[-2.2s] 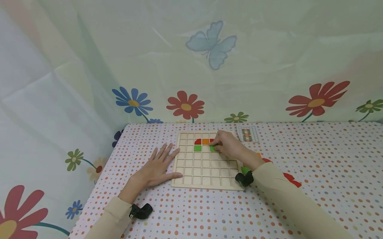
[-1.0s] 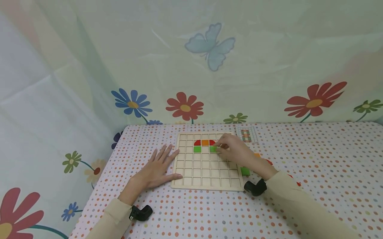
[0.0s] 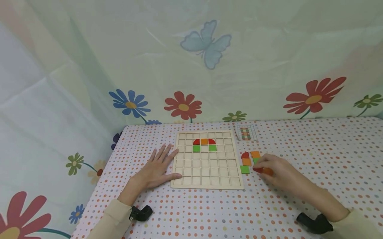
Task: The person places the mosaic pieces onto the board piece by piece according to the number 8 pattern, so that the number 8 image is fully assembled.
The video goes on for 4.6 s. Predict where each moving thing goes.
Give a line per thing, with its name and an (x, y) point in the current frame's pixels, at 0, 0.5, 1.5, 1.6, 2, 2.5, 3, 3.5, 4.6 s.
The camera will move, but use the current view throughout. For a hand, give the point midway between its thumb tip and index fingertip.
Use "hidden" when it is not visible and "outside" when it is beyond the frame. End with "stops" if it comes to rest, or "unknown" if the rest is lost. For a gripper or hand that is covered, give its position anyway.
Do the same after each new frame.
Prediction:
red quarter-circle mosaic piece: (258, 170) (257, 169) (259, 166) (254, 163) (228, 153) (214, 153) stops
right hand: (264, 174) (263, 171) (261, 171) (256, 168) (233, 157) (220, 152) (219, 153) (220, 153) (250, 158)

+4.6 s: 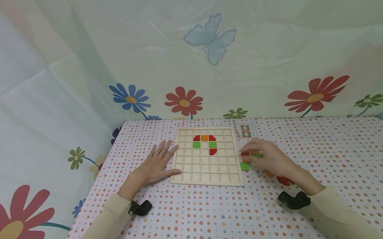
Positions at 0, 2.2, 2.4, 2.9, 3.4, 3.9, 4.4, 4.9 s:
orange square mosaic piece: hidden (254, 150) (254, 150) (255, 150) (256, 149) (230, 144) (206, 148) (204, 151)
right hand: (250, 156) (261, 150) (262, 149) (262, 151) (261, 151) (236, 145) (211, 149) (209, 151)

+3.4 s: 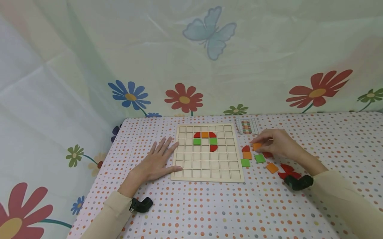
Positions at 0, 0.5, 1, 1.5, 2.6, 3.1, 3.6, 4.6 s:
orange square mosaic piece: (257, 146) (231, 141) (206, 145) (205, 148) stops
right hand: (262, 148) (237, 142) (211, 146) (210, 148) (218, 152) (259, 166) (276, 171) (274, 155)

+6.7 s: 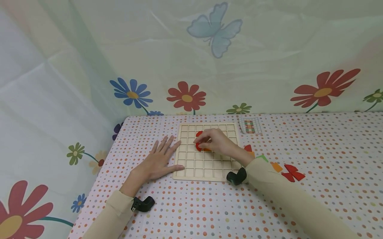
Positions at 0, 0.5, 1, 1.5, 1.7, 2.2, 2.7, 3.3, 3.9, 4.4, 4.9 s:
orange square mosaic piece: (276, 167) (276, 167) (276, 167) (276, 167) (276, 167) (276, 167) (276, 168) (278, 168) (252, 156) (215, 152) (208, 155)
right hand: (205, 145) (205, 146) (206, 146) (209, 149) (217, 152) (263, 162) (281, 170) (281, 170) (257, 160) (221, 156) (213, 155)

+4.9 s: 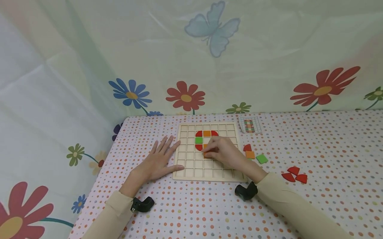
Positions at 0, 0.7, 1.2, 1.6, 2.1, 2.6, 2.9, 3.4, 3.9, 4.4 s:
red quarter-circle mosaic piece: (247, 147) (247, 147) (247, 147) (247, 147) (247, 148) (247, 149) (247, 148) (251, 148) (246, 141) (228, 143)
right hand: (212, 155) (212, 156) (212, 156) (215, 159) (246, 153) (252, 150) (253, 151) (256, 150) (249, 146) (230, 149)

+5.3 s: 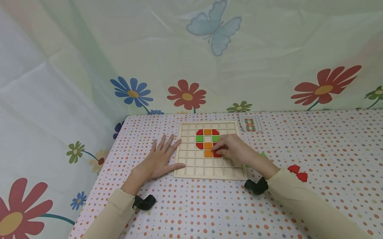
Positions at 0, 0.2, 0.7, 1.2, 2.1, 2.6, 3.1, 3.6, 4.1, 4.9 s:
red quarter-circle mosaic piece: (289, 175) (289, 175) (289, 175) (288, 175) (287, 174) (280, 169) (233, 158) (206, 157) (200, 153) (200, 154)
right hand: (223, 152) (224, 153) (224, 158) (260, 168) (293, 177) (283, 172) (237, 162) (211, 159) (207, 153) (206, 154)

